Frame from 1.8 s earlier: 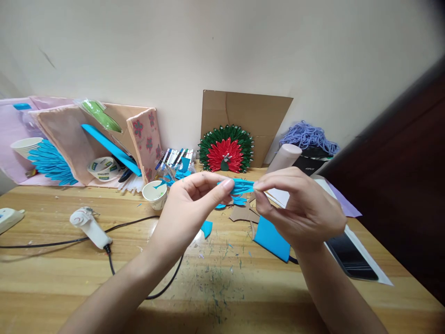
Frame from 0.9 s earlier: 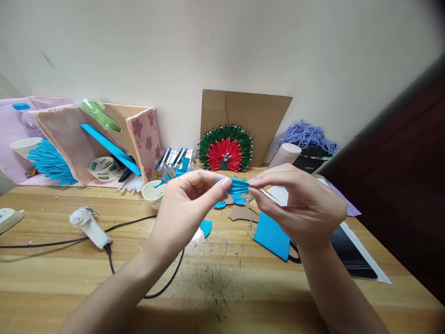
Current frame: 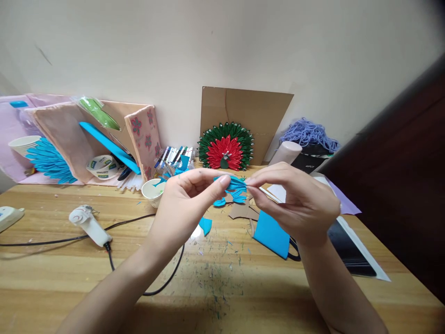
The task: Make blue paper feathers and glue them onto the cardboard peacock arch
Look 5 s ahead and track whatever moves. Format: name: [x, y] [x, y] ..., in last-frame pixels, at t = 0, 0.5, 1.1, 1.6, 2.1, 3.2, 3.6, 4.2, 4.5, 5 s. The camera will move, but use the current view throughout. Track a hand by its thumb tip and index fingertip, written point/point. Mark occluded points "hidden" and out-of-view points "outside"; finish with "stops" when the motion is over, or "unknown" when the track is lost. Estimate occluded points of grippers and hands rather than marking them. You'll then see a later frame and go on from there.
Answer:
left hand: [231, 178]/[232, 180] [239, 188]/[235, 176] [236, 190]/[239, 182] [235, 188]/[235, 182] [233, 186]/[232, 179] [238, 192]/[238, 184] [238, 191]/[238, 183] [229, 182]/[226, 175] stops
right hand: [249, 188]/[249, 188] [252, 188]/[251, 189] [250, 190]/[248, 191] [251, 192]/[251, 186] [253, 193]/[256, 192] [250, 193]/[256, 191] [252, 195]/[260, 193] [249, 194]/[254, 198] [249, 196]/[252, 202] [246, 196]/[248, 208]

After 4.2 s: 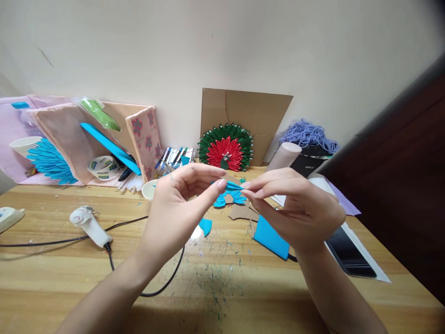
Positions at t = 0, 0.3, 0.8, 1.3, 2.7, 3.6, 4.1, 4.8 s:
blue paper feather: [231, 186] [231, 187] [226, 186] [223, 183] [217, 176] [208, 197] [208, 197] [206, 234]
cardboard arch with blue feathers: [230, 195] [230, 195] [230, 195] [230, 195] [230, 195] [226, 190] [226, 188] [237, 226]
left hand: [229, 183]/[226, 176] [230, 186]/[227, 176] [230, 186]/[226, 175] [228, 181]/[224, 169] [213, 172]/[212, 174] [206, 194]/[206, 196] [205, 194]/[204, 196] [204, 232]/[202, 234]
right hand: [249, 195]/[254, 199] [249, 197]/[252, 203] [246, 197]/[248, 209] [244, 196]/[248, 209] [232, 185]/[230, 185] [245, 181]/[244, 184] [241, 179]/[242, 181] [266, 225]/[267, 225]

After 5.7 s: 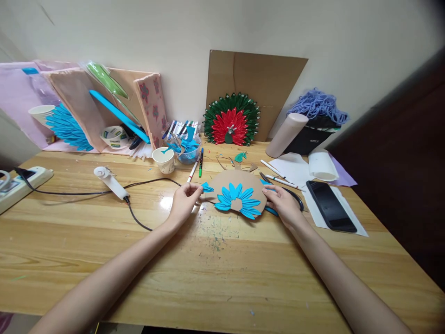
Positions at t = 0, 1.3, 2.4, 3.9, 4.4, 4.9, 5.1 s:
blue paper feather: [207, 189] [207, 192] [199, 195] [205, 203] [207, 201] [216, 196] [217, 198]
cardboard arch with blue feathers: [238, 193] [232, 200] [232, 200] [236, 203] [239, 186] [232, 180] [235, 181]
left hand: [205, 187]/[203, 191] [206, 185]/[201, 193] [198, 190]/[193, 198] [206, 193]/[198, 204] [206, 193]/[198, 202] [212, 191]/[209, 197] [214, 192]/[212, 198]
right hand: [261, 189]/[264, 187] [255, 197]/[261, 208] [251, 200]/[251, 208] [255, 178]/[252, 180] [245, 160]/[241, 164] [232, 190]/[232, 190] [232, 209]/[234, 201]

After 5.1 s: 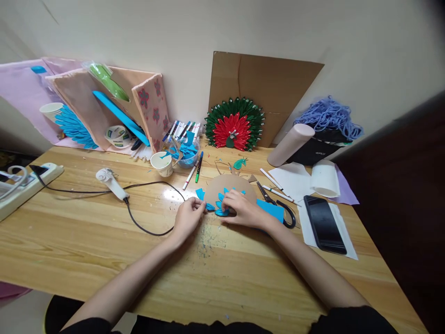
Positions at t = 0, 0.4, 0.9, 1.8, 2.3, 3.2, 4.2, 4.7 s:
left hand: [207, 202]/[205, 206] [209, 200]/[207, 205] [208, 200]/[207, 206] [212, 203]/[211, 207] [213, 203]/[211, 206] [216, 201]/[213, 206] [206, 195]/[204, 201] [216, 203]/[212, 209]
right hand: [222, 220]/[225, 213] [220, 216]/[223, 216] [222, 211]/[223, 215] [224, 211]/[224, 215] [224, 212]/[223, 216] [227, 210]/[228, 213] [266, 226]/[271, 226] [268, 211]/[271, 214]

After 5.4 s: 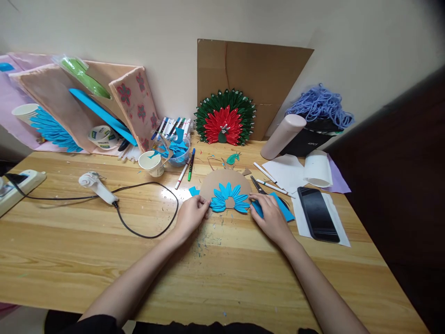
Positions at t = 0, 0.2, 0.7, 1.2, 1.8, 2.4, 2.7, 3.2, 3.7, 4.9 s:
blue paper feather: hidden hidden [188, 204] [129, 211] [89, 219] [89, 220] [90, 219] [88, 220] [74, 219] [203, 204]
white hot glue gun: [97, 187] [97, 187] [97, 187] [97, 187] [95, 192] [115, 214] [119, 212] [116, 213] [107, 194] [108, 190]
left hand: [210, 201]/[208, 208] [210, 201]/[208, 208] [184, 202]/[183, 204] [122, 217]/[125, 218] [82, 224]/[86, 223] [84, 223]/[89, 223] [86, 223]/[90, 223] [85, 223]/[89, 223] [67, 226]/[75, 224] [202, 202]/[199, 202]
right hand: [252, 206]/[248, 199] [251, 206]/[248, 199] [251, 206]/[246, 200] [161, 203]/[158, 203] [95, 199]/[100, 200] [118, 226]/[122, 226] [123, 223]/[125, 222] [120, 224]/[120, 221] [109, 206]/[113, 204] [219, 209]/[218, 211]

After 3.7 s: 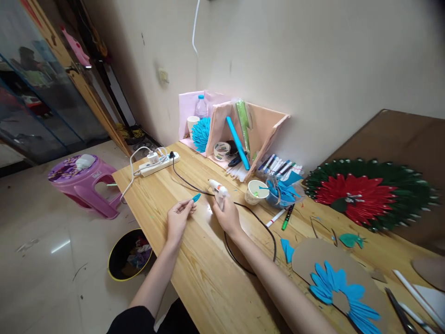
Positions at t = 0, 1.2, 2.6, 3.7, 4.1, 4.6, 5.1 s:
blue paper feather: [196, 198] [309, 269] [323, 283] [324, 282] [324, 280] [329, 283] [325, 281]
cardboard arch with blue feathers: [337, 282] [341, 273] stops
left hand: [194, 202]/[192, 201] [312, 267]/[300, 261] [322, 276]/[311, 266] [322, 273]/[313, 263] [320, 271]/[316, 268] [322, 280]/[323, 281] [318, 272]/[308, 274]
right hand: [216, 203]/[215, 201] [329, 292]/[326, 294] [329, 296]/[336, 305] [333, 296]/[328, 295] [333, 296]/[327, 294] [337, 295]/[330, 291] [337, 295]/[327, 291]

